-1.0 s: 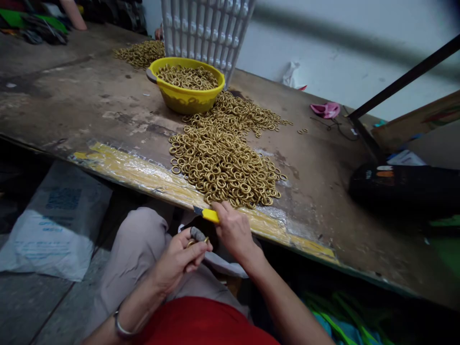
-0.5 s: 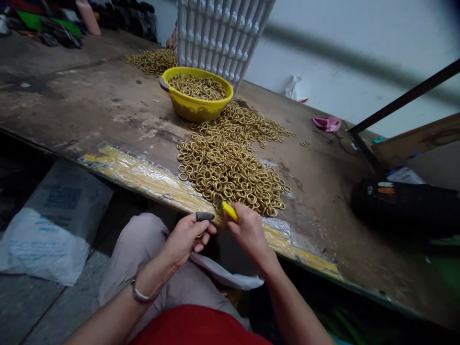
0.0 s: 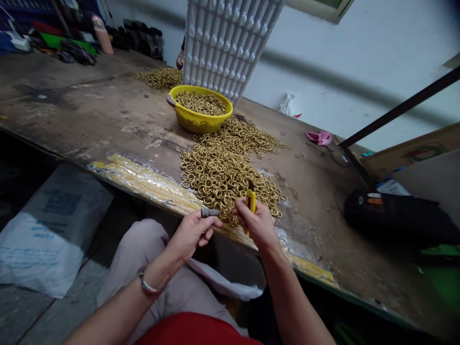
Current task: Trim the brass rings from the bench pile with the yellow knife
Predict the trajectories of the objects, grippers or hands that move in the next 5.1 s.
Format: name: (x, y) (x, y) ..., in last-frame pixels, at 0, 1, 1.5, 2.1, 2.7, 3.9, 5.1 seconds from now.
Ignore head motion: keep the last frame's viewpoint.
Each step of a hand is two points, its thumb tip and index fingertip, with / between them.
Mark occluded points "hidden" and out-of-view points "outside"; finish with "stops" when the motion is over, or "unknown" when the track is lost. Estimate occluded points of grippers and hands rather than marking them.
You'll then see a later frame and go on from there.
yellow utility knife: (251, 200) (251, 227) (246, 241) (246, 252) (242, 249) (264, 239) (218, 271)
bunch of brass rings: hidden hidden (222, 252) (209, 256) hidden (181, 259) hidden
brass ring: hidden (232, 228) (234, 234) (230, 242) (215, 244) (196, 258) hidden
left hand: (219, 218)/(216, 219) (230, 231)/(226, 233) (234, 241)/(231, 243) (226, 243)/(222, 248) (217, 236)/(218, 236) (200, 254)/(199, 248) (208, 264)/(204, 273)
right hand: (236, 200)/(237, 206) (239, 229)/(241, 234) (239, 243)/(242, 245) (235, 249)/(236, 251) (222, 250)/(229, 254) (245, 238)/(244, 234) (227, 278)/(212, 266)

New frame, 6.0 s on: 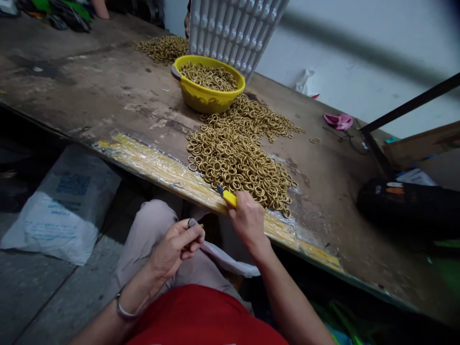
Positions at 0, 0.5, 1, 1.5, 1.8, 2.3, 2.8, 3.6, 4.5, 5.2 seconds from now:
yellow utility knife: (229, 197) (236, 219) (226, 248) (236, 225) (219, 200) (239, 210) (235, 236) (224, 259) (214, 183) (232, 230)
bunch of brass rings: hidden hidden hidden hidden hidden (191, 239) (193, 250) (192, 261) (182, 254) (186, 264)
brass ring: hidden (213, 218) (210, 238) (230, 275) (204, 238) hidden hidden hidden hidden hidden
brass ring: hidden hidden hidden hidden hidden (213, 210) (212, 239) (214, 248) hidden hidden
left hand: (203, 226)/(199, 236) (210, 217)/(207, 221) (207, 240)/(205, 248) (227, 279)/(219, 292) (206, 237)/(202, 246) (205, 222)/(207, 222) (215, 250)/(212, 249) (214, 261)/(207, 266) (195, 235)/(196, 237) (207, 244)/(209, 241)
right hand: (236, 205)/(232, 203) (220, 219)/(220, 223) (228, 252)/(217, 241) (244, 234)/(237, 230) (229, 208)/(224, 202) (219, 211)/(218, 218) (215, 237)/(215, 248) (232, 258)/(224, 256) (223, 190)/(221, 189) (211, 229)/(208, 240)

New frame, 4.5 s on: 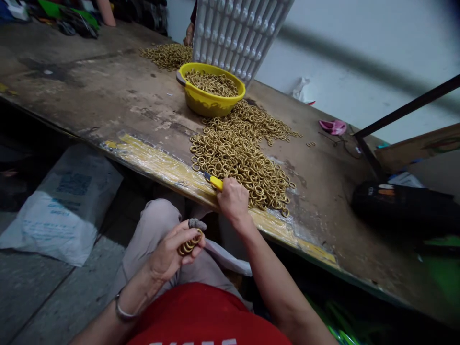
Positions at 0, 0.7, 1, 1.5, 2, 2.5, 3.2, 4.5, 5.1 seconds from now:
yellow utility knife: (216, 182) (236, 224) (223, 242) (222, 219) (215, 200) (220, 201) (223, 245) (236, 210) (234, 237)
bunch of brass rings: (188, 246) (194, 254) (190, 242) (193, 265) (181, 250) (183, 250) (185, 263) (183, 251) (192, 275)
brass ring: hidden (210, 226) (208, 230) (215, 262) hidden hidden hidden hidden hidden
brass ring: hidden hidden hidden hidden hidden (209, 202) (206, 237) hidden hidden
brass ring: hidden hidden hidden hidden hidden hidden hidden (214, 212) (213, 238)
left hand: (201, 229)/(201, 232) (213, 236)/(214, 234) (213, 240)/(207, 243) (213, 268)/(206, 272) (199, 232)/(198, 233) (198, 228)/(197, 232) (207, 246)/(204, 252) (195, 231)/(202, 229) (216, 249)/(213, 252)
right hand: (225, 189)/(224, 188) (216, 223)/(213, 234) (224, 242)/(217, 240) (233, 226)/(227, 225) (227, 204)/(223, 203) (215, 205)/(214, 208) (212, 246)/(209, 251) (218, 212)/(219, 218) (218, 240)/(216, 249)

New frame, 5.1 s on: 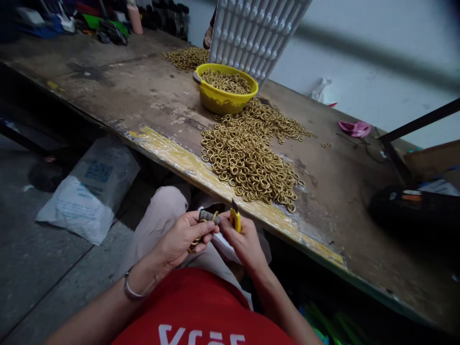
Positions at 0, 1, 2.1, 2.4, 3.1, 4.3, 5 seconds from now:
yellow utility knife: (236, 218) (239, 200) (240, 198) (228, 217) (227, 187) (227, 227) (233, 193)
brass ring: hidden hidden (224, 204) (218, 204) (219, 220) hidden hidden
brass ring: hidden hidden hidden hidden hidden (218, 216) (208, 215)
left hand: (217, 224)/(216, 229) (229, 220)/(226, 221) (223, 211)/(222, 211) (218, 210)/(218, 214) (222, 224)/(217, 232) (218, 222)/(214, 229) (211, 214)/(206, 220)
right hand: (220, 219)/(218, 228) (249, 208)/(240, 199) (227, 195)/(231, 208) (231, 220)/(228, 224) (236, 196)/(232, 192) (234, 233)/(224, 226) (245, 199)/(240, 197)

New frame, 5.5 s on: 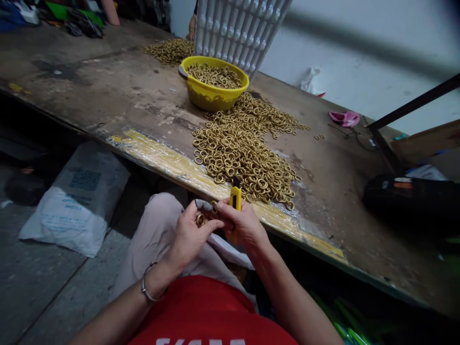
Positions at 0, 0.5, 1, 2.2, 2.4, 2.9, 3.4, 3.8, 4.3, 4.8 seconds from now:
yellow utility knife: (235, 200) (230, 233) (225, 236) (263, 226) (258, 236) (239, 253) (253, 219) (233, 203) (245, 211) (231, 223)
bunch of brass rings: (200, 220) hidden hidden (218, 250) (219, 260) (212, 258) (205, 256) (200, 254) (209, 233) hidden
brass ring: (215, 206) (215, 222) (219, 224) hidden hidden hidden hidden hidden hidden hidden
brass ring: hidden hidden hidden (239, 222) (236, 231) (232, 248) (236, 275) (211, 238) hidden hidden
left hand: (222, 219)/(213, 212) (214, 225)/(213, 234) (217, 229)/(215, 237) (237, 230)/(234, 228) (240, 239)/(233, 236) (237, 260)/(226, 257) (243, 290)/(232, 291) (214, 234)/(213, 239) (227, 217)/(226, 216) (227, 217)/(220, 221)
right hand: (218, 203)/(221, 211) (229, 235)/(227, 240) (234, 240)/(226, 237) (246, 224)/(246, 227) (240, 234)/(239, 238) (245, 258)/(238, 257) (261, 229)/(254, 225) (240, 210)/(239, 208) (228, 209)/(228, 220) (240, 231)/(229, 226)

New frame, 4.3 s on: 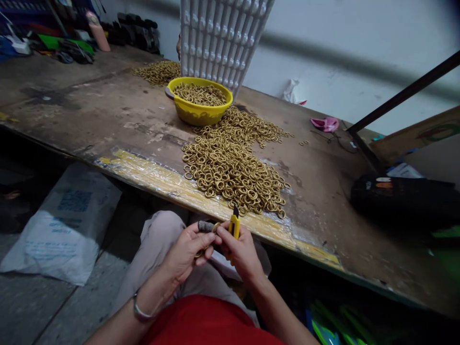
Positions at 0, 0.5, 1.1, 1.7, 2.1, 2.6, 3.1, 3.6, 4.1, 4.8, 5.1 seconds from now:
yellow utility knife: (234, 226) (222, 239) (238, 222) (239, 235) (240, 238) (226, 254) (232, 228) (230, 205) (230, 219) (224, 244) (234, 217)
bunch of brass rings: (199, 253) hidden hidden (200, 239) (196, 276) (201, 254) (197, 256) (194, 258) (197, 241) (193, 252) hidden
brass ring: (216, 228) (213, 228) (219, 248) hidden hidden hidden hidden hidden hidden hidden hidden
brass ring: hidden hidden hidden (222, 238) (217, 251) (218, 244) (216, 263) hidden hidden hidden hidden
brass ring: hidden hidden hidden hidden hidden hidden hidden hidden (215, 234) (211, 240) (217, 253)
left hand: (216, 234)/(216, 232) (216, 235)/(210, 238) (223, 253)/(217, 263) (217, 235)/(214, 235) (220, 254)/(217, 255) (220, 254)/(214, 257) (219, 269)/(212, 275) (207, 238)/(208, 245) (213, 242)/(212, 239) (212, 252)/(205, 259) (218, 255)/(210, 263)
right hand: (217, 226)/(219, 236) (232, 246)/(220, 242) (249, 231)/(238, 220) (230, 237)/(233, 244) (224, 243)/(223, 252) (235, 256)/(226, 253) (242, 234)/(232, 226) (235, 208)/(233, 209) (216, 225)/(224, 234) (236, 249)/(231, 250) (242, 225)/(236, 221)

